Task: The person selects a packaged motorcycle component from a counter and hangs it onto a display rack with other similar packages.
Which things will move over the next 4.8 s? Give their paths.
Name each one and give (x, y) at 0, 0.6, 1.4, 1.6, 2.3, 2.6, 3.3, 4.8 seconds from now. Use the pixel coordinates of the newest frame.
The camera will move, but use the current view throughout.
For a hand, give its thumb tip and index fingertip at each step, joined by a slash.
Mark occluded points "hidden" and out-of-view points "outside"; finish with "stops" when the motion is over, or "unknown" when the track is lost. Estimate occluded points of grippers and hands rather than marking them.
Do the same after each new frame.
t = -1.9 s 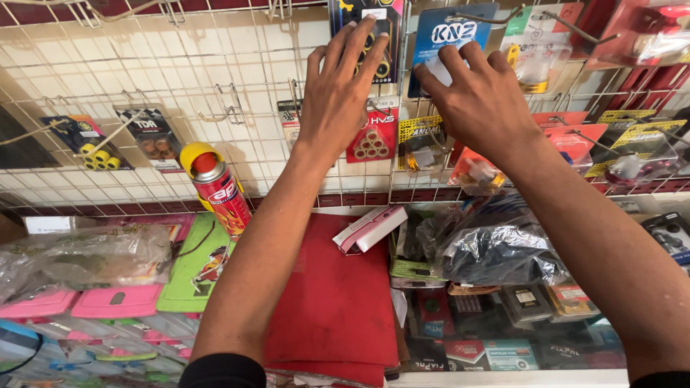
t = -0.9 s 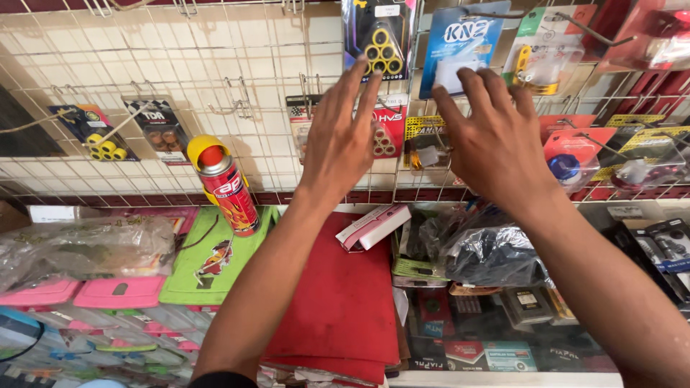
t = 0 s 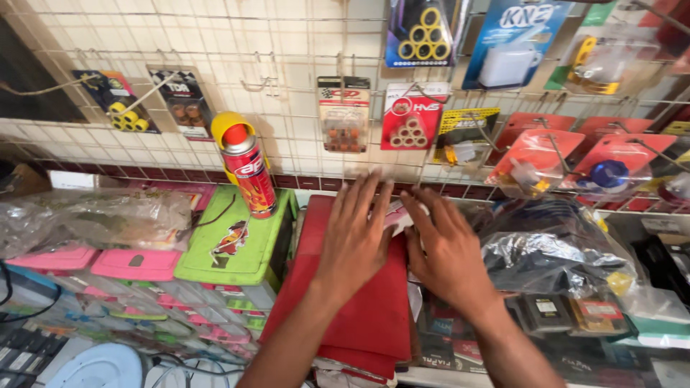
left hand: (391, 228)/(387, 182) (327, 293)/(311, 254) (299, 333)/(270, 304) (339, 350)/(311, 321) outside outside outside outside
right hand: (411, 230)/(405, 192) (339, 290)/(336, 252) (320, 332)/(307, 296) (359, 349)/(346, 313) outside outside outside outside

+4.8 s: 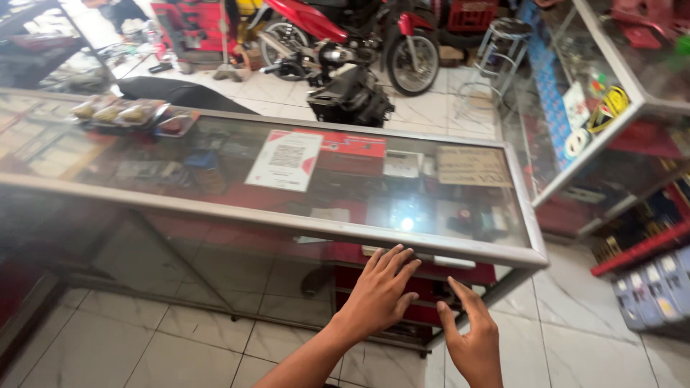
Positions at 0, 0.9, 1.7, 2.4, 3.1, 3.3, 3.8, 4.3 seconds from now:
left hand: (415, 296)/(416, 261) (273, 260)/(265, 230) (137, 256)/(122, 230) (62, 232)/(38, 214) (44, 199)/(21, 183) (34, 199)/(13, 183) outside outside
right hand: (441, 303)/(452, 278) (296, 267)/(300, 240) (154, 246)/(155, 221) (65, 218)/(56, 198) (48, 186)/(40, 171) (37, 182)/(32, 167) outside outside

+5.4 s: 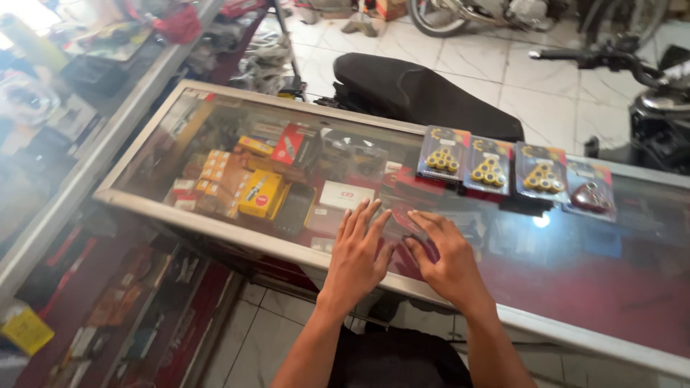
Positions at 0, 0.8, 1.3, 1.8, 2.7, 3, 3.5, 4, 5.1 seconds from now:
blister pack of yellow roller weights: (443, 154) (443, 154) (444, 148) (441, 150) (423, 161) (412, 166) (414, 163) (412, 185) (404, 206)
left hand: (391, 246)/(387, 210) (425, 182)/(417, 156) (444, 153)/(417, 145) (440, 158)/(415, 149) (421, 165)/(397, 153) (408, 173)/(386, 156) (407, 172)/(397, 148) (418, 168)/(417, 167) (404, 192)/(407, 191)
right hand: (409, 243)/(410, 212) (443, 180)/(453, 153) (440, 177)/(450, 148) (437, 180)/(447, 150) (416, 187)/(425, 159) (409, 187)/(416, 161) (417, 170)/(458, 128) (432, 183)/(430, 166) (420, 214)/(431, 184)

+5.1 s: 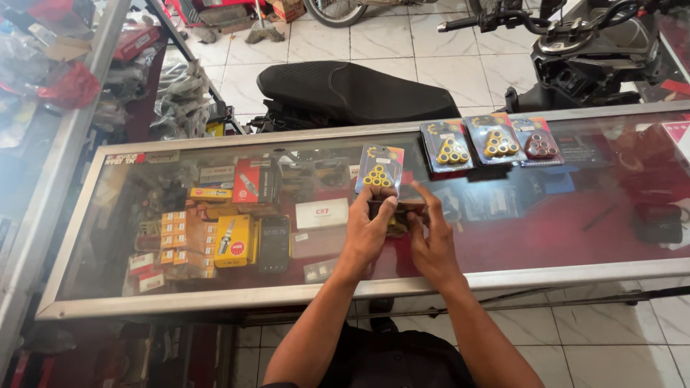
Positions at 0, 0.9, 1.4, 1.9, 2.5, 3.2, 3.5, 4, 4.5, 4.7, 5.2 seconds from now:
blister pack of yellow roller weights: (395, 213) (394, 217) (384, 223) (397, 237) (495, 264) outside outside outside outside outside outside
left hand: (392, 200)/(393, 198) (367, 226)/(370, 220) (365, 238)/(357, 205) (371, 247)/(368, 214) (462, 270)/(465, 235) outside outside outside outside outside outside
right hand: (413, 217)/(415, 186) (409, 222)/(404, 208) (408, 231)/(411, 200) (419, 252)/(430, 223) (516, 290)/(536, 259) outside outside outside outside outside outside

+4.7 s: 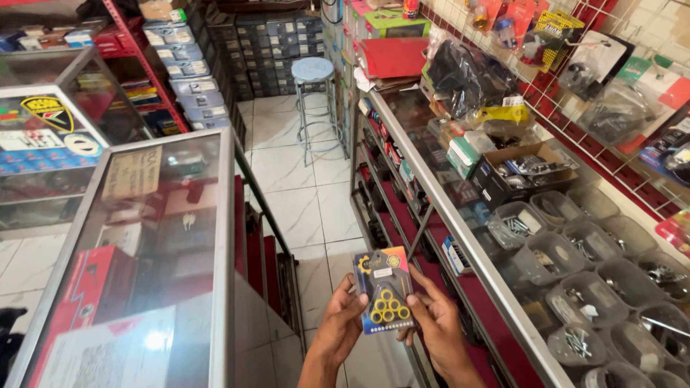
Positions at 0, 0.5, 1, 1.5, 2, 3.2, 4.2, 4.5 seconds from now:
blister pack of yellow roller weights: (385, 290) (380, 223) (393, 179) (384, 151) (354, 113) (328, 68) (383, 40) (386, 7)
left hand: (368, 294)/(365, 281) (363, 224)/(372, 214) (381, 180)/(387, 175) (369, 151)/(377, 149) (341, 112)/(330, 98) (324, 53)/(329, 53) (374, 33)/(381, 40) outside/(387, 3)
right hand: (409, 297)/(407, 269) (402, 226)/(399, 209) (413, 180)/(409, 169) (402, 151)/(400, 143) (368, 114)/(369, 106) (332, 85)/(345, 63) (384, 53)/(400, 44) (388, 24)/(401, 14)

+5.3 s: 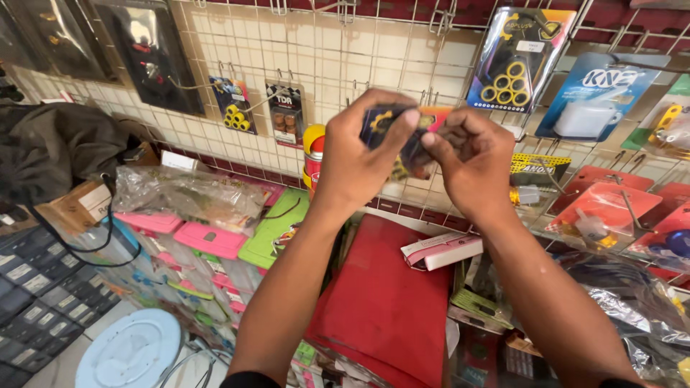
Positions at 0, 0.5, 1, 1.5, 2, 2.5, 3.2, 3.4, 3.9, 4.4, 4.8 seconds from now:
blister pack of yellow roller weights: (401, 140) (420, 85) (426, 68) (442, 52) (443, 50) (433, 53) (432, 53) (438, 56) (438, 57) (450, 54) (444, 48)
left hand: (415, 114)/(411, 109) (433, 68)/(420, 61) (442, 57)/(431, 47) (448, 42)/(439, 32) (452, 34)/(448, 29) (432, 31)/(431, 25) (436, 15)/(421, 15) (439, 16)/(424, 14) (432, 22)/(420, 12) (449, 28)/(457, 12) (443, 19)/(446, 10)
right hand: (427, 136)/(437, 135) (434, 76)/(445, 77) (455, 61)/(465, 60) (456, 40)/(459, 36) (463, 33)/(459, 37) (455, 30)/(453, 40) (456, 34)/(469, 16) (450, 64)/(484, 11) (458, 90)/(447, 53) (449, 97)/(441, 55) (445, 96)/(432, 62)

